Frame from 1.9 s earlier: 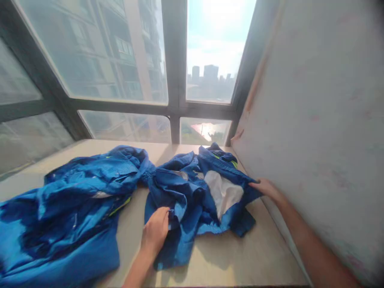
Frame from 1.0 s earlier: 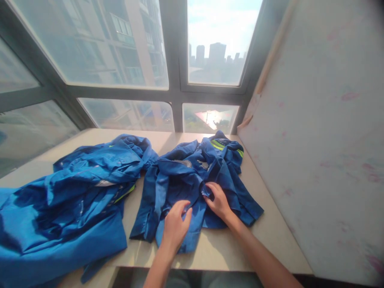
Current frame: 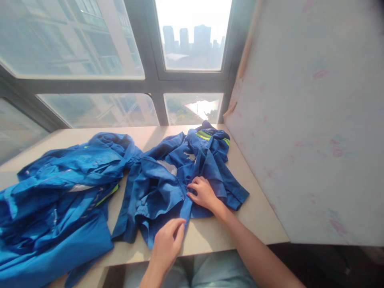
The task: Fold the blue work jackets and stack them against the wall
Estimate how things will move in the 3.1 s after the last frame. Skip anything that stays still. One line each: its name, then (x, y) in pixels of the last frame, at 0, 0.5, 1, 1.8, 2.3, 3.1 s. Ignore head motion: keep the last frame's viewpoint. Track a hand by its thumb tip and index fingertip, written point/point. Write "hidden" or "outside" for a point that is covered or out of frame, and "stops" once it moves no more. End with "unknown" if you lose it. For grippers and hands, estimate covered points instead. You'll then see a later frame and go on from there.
left hand: (182, 226)/(186, 222) (187, 198)/(184, 195) (186, 193)/(187, 199) (187, 194)/(189, 200) (187, 195)/(189, 202) (187, 197)/(189, 205)
right hand: (188, 194)/(187, 189) (190, 195)/(189, 195) (194, 195)/(190, 194) (193, 196)/(191, 198) stops

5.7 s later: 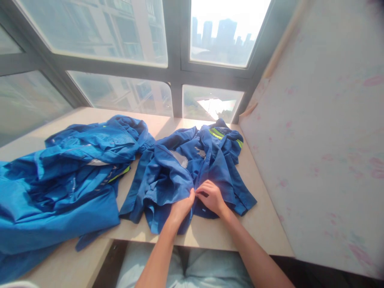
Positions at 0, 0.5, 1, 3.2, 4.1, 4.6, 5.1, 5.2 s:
blue work jacket with yellow reflective stripes: (192, 174) (193, 174) (199, 190) (203, 190) (201, 183) (197, 184) (199, 180) (199, 180)
right hand: (196, 192)/(196, 194) (200, 181)/(200, 183) (208, 138)/(207, 140) (218, 115)/(218, 117) (214, 98)/(210, 91) (246, 194)/(242, 192) (240, 228)/(236, 211) (237, 224)/(234, 210)

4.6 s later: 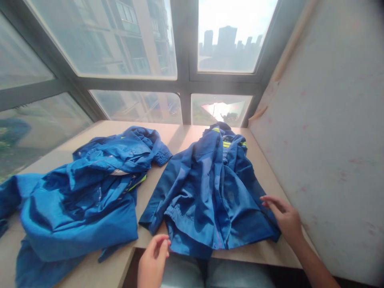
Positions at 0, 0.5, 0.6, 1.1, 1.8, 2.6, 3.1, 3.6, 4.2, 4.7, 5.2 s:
left hand: (170, 240)/(170, 239) (172, 210)/(168, 201) (172, 209)/(170, 201) (142, 211)/(140, 201) (156, 229)/(156, 211) (153, 218)/(154, 208) (141, 220)/(143, 212) (139, 228)/(139, 214) (143, 233)/(145, 219) stops
right hand: (266, 201)/(262, 199) (263, 238)/(256, 220) (259, 233)/(254, 218) (274, 204)/(267, 196) (242, 237)/(243, 224) (255, 222)/(254, 209) (315, 215)/(308, 199) (304, 226)/(301, 212) (232, 239)/(222, 231) (221, 240)/(212, 236) (214, 257)/(211, 247)

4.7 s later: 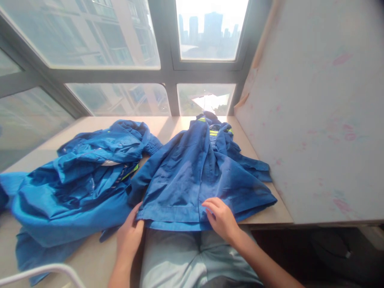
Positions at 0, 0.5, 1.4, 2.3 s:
left hand: (140, 215)/(141, 204) (141, 216)/(141, 202) (145, 209)/(146, 198) (137, 221)/(139, 207)
right hand: (209, 211)/(201, 209) (204, 226)/(200, 218) (208, 214)/(201, 210) (241, 210)/(232, 197)

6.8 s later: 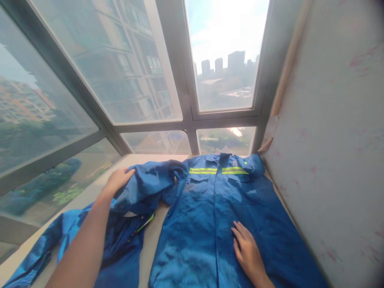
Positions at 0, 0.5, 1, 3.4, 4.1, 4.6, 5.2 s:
blue work jacket with yellow reflective stripes: (217, 218) (217, 216) (216, 215) (222, 212) (218, 207) (214, 212) (214, 220)
left hand: (136, 171)/(133, 173) (134, 183)/(131, 181) (116, 193)/(111, 189) (225, 245)/(231, 240) (185, 182)/(191, 182) (176, 180)/(179, 179) (176, 235)/(177, 231)

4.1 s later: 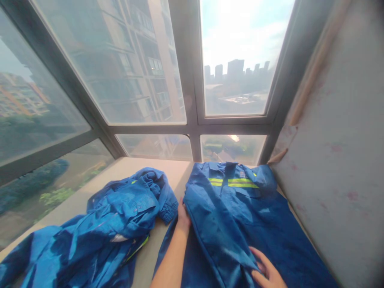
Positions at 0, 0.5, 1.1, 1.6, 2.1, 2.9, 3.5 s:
blue work jacket with yellow reflective stripes: (225, 228) (221, 234) (223, 247) (222, 256) (221, 256) (224, 252) (224, 252)
left hand: (187, 195)/(193, 194) (177, 192)/(180, 190) (176, 268)/(176, 258) outside/(160, 266) (158, 285)/(160, 262) outside/(199, 267) outside/(201, 277)

